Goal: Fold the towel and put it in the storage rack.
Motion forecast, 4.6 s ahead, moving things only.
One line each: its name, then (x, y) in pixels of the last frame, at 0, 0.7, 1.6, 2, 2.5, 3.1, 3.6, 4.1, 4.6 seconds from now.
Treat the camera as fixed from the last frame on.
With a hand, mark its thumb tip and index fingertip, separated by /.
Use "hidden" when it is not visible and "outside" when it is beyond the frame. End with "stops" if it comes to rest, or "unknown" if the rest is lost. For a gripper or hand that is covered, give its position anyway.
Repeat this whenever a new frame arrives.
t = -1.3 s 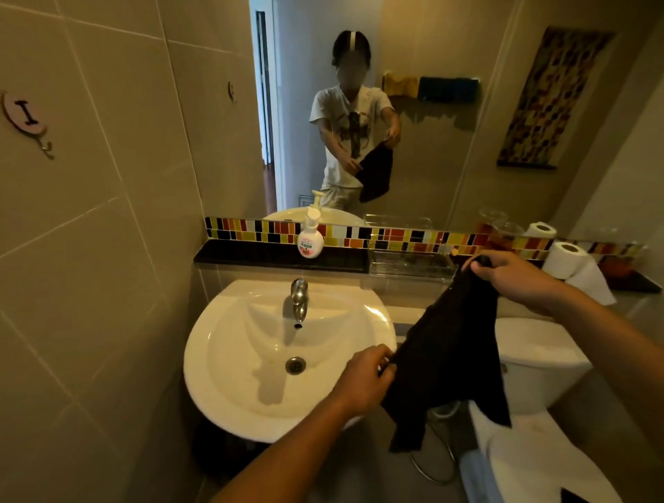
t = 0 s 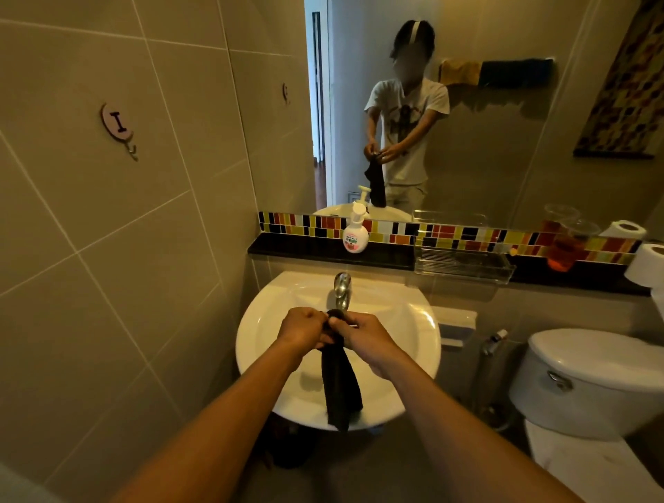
black towel: (340, 373) (358, 330) (323, 364) (339, 358) (340, 356) (337, 364) (340, 341) (373, 331) (440, 293)
left hand: (322, 314)/(331, 323) (331, 302)/(335, 285) (301, 288)/(307, 287) (323, 342)/(303, 315) (320, 355)/(286, 317) (319, 365)/(323, 341) (323, 324)/(324, 318) (350, 310)/(353, 307) (418, 271)/(421, 270)
right hand: (330, 321)/(321, 321) (346, 268)/(330, 272) (333, 339)/(329, 347) (357, 324)/(356, 328) (364, 344)/(386, 310) (351, 346)/(349, 330) (371, 326)/(366, 321) (406, 316)/(399, 313) (473, 282)/(467, 281)

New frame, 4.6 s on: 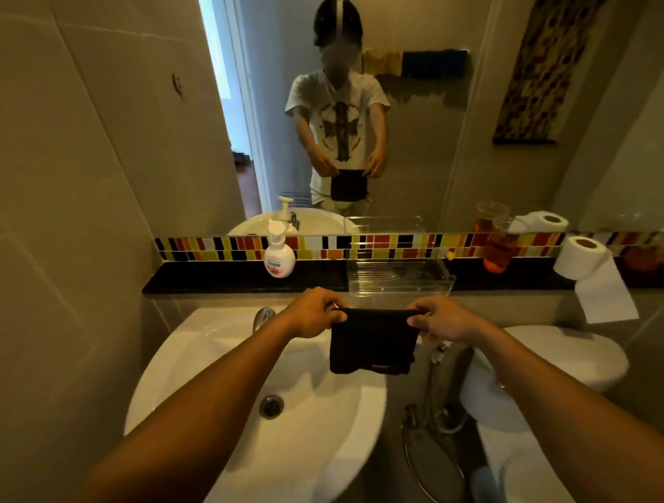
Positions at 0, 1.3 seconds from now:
black towel: (373, 340) (376, 267)
left hand: (345, 315)/(349, 311) (370, 270)/(363, 284)
right hand: (410, 320)/(403, 320) (398, 269)/(400, 281)

